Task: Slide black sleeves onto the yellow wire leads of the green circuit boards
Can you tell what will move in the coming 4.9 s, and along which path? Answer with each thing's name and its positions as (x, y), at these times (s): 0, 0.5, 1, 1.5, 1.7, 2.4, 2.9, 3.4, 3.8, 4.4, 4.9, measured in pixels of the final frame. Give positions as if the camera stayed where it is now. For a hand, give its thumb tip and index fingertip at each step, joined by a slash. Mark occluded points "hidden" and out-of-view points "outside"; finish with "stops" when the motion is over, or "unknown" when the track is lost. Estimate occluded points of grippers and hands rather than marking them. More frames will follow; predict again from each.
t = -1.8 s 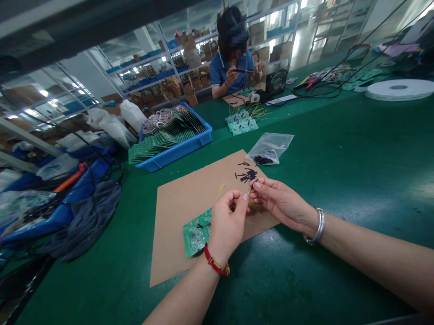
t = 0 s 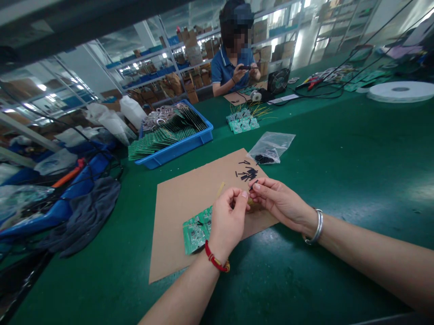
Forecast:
green circuit board panel with yellow leads: (205, 227) (205, 227) (205, 227) (205, 227) (205, 227) (205, 227) (205, 227) (208, 223) (211, 223) (212, 224) (200, 203)
small black sleeve: (252, 182) (252, 182) (250, 187) (239, 197) (238, 187) (237, 195) (232, 206) (232, 206) (234, 207) (233, 202) (221, 181)
left hand: (247, 192)/(250, 200) (247, 193)/(250, 201) (250, 196)/(248, 188) (150, 209)/(149, 202) (152, 231)/(149, 226) (251, 231)/(246, 207) (180, 242)/(177, 228) (203, 241)/(196, 212) (203, 243)/(198, 216) (206, 245)/(196, 218) (192, 219)/(184, 200)
right hand: (254, 186)/(251, 185) (254, 186)/(252, 185) (250, 190)/(249, 189) (236, 199)/(237, 197) (236, 192)/(238, 188) (236, 197)/(239, 193) (234, 197)/(232, 198) (268, 161)/(266, 155) (264, 166)/(263, 161) (259, 170)/(258, 166) (260, 170)/(258, 166)

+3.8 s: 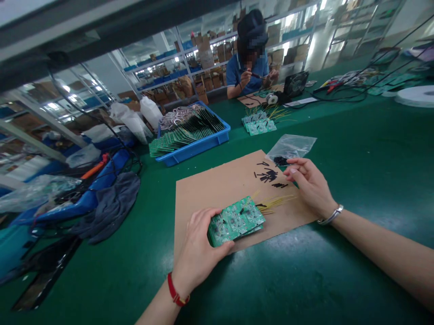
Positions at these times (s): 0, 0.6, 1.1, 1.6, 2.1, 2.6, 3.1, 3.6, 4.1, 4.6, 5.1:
green circuit board panel with yellow leads: (236, 220) (236, 222) (224, 201) (211, 186) stops
small black sleeve: (260, 206) (258, 202) (244, 180) (226, 175) stops
small black sleeve: hidden hidden hidden hidden hidden hidden (253, 176) (254, 178) (249, 189) (249, 188) (249, 184)
left hand: (228, 240)/(222, 213) (231, 242)/(220, 215) (218, 215)/(207, 197) (207, 196)/(197, 180) (204, 217)/(205, 206) (233, 208)/(234, 211) (243, 206)/(240, 211) (232, 204)/(234, 211) (237, 209)/(238, 214) (237, 210)/(238, 213) (242, 211)/(242, 209)
right hand: (290, 167)/(287, 162) (284, 171)/(281, 167) (285, 171)/(281, 167) (273, 176)/(266, 174) (263, 177)/(264, 180) (262, 175)/(264, 177) (255, 177)/(250, 172) (254, 179)/(252, 178) (247, 190)/(250, 191) (247, 190)/(250, 190) (246, 188)/(250, 187)

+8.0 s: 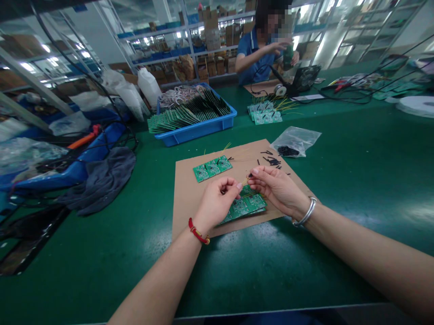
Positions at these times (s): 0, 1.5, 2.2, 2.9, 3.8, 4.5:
small black sleeve: (250, 174) (226, 192) (229, 199) hidden hidden hidden
left hand: (243, 184)/(241, 191) (217, 181)/(222, 174) (222, 184)/(220, 174) (254, 196)/(257, 191) (257, 190)/(261, 194) (263, 196)/(269, 197)
right hand: (251, 171)/(251, 173) (231, 189)/(225, 193) (267, 183)/(262, 181) (264, 187)/(263, 188) (270, 168)/(267, 168) (272, 177)/(275, 179)

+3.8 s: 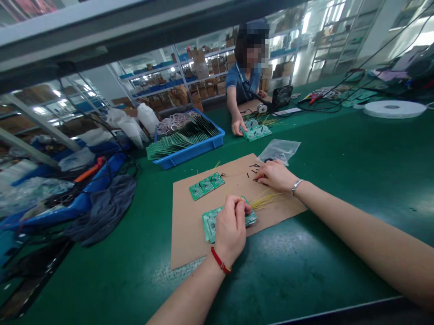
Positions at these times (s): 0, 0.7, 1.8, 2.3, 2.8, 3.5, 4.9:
small black sleeve: hidden (253, 189) (248, 187) (246, 193) (245, 194) (245, 195) (239, 195)
left hand: (242, 202)/(247, 206) (247, 207)/(253, 207) (242, 200)/(243, 205) (241, 201)/(242, 206) (243, 201)/(243, 208) (243, 201)/(244, 207) (235, 201)/(235, 199)
right hand: (259, 179)/(256, 180) (254, 189)/(258, 190) (249, 187)/(250, 187) (247, 190)/(250, 191) (246, 191)/(248, 192) (245, 193)/(249, 194) (237, 201)/(233, 193)

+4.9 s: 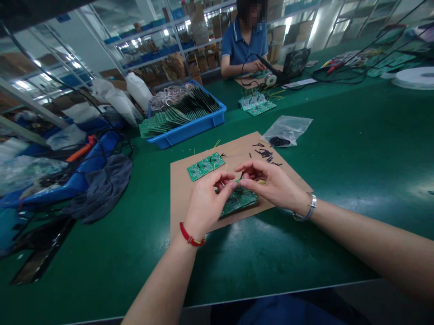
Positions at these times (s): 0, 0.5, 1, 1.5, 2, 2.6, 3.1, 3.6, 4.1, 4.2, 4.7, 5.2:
small black sleeve: (241, 176) (234, 190) stops
left hand: (236, 183)/(237, 180) (226, 179)/(234, 176) (235, 183)/(236, 188) (210, 174)/(213, 169) (264, 181)/(268, 182) (267, 187)/(269, 191) (266, 185)/(270, 186) (258, 175)/(259, 180) (259, 174)/(259, 185) stops
right hand: (239, 183)/(235, 175) (252, 198)/(246, 188) (254, 165)/(250, 162) (256, 183)/(256, 184) (277, 150)/(278, 158) (257, 147)/(258, 149) (249, 153)/(247, 153) (266, 157)/(261, 156) (269, 157)/(268, 161) stops

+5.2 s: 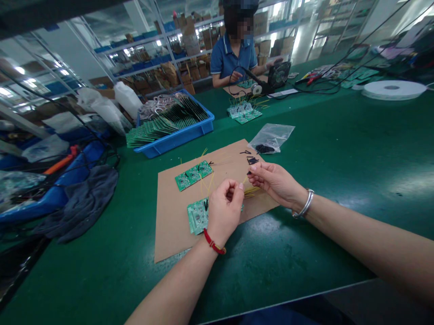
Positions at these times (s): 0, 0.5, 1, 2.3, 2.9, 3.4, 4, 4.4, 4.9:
green circuit board panel with yellow leads: (203, 214) (203, 214) (203, 214) (203, 214) (208, 208) (202, 212) (207, 207) (201, 191) (200, 176)
small black sleeve: (206, 204) (206, 204) (206, 204) (206, 204) hidden hidden (204, 200) (195, 187) hidden
small black sleeve: (218, 198) (218, 198) (218, 198) (218, 198) hidden hidden (218, 195) (208, 180) hidden
small black sleeve: (249, 172) (249, 174) (249, 176) (235, 190) (235, 189) (234, 189) (235, 190) (225, 173) (218, 167)
left hand: (243, 184)/(243, 193) (243, 185)/(244, 193) (244, 184)/(244, 193) (218, 222)/(202, 185) (226, 219)/(203, 173) (207, 207)/(194, 176) (205, 220)/(200, 188) (199, 207)/(193, 182) (198, 191)/(192, 178)
right hand: (249, 167)/(252, 172) (248, 168)/(251, 173) (247, 171)/(251, 176) (249, 166)/(244, 163) (255, 164)/(250, 159) stops

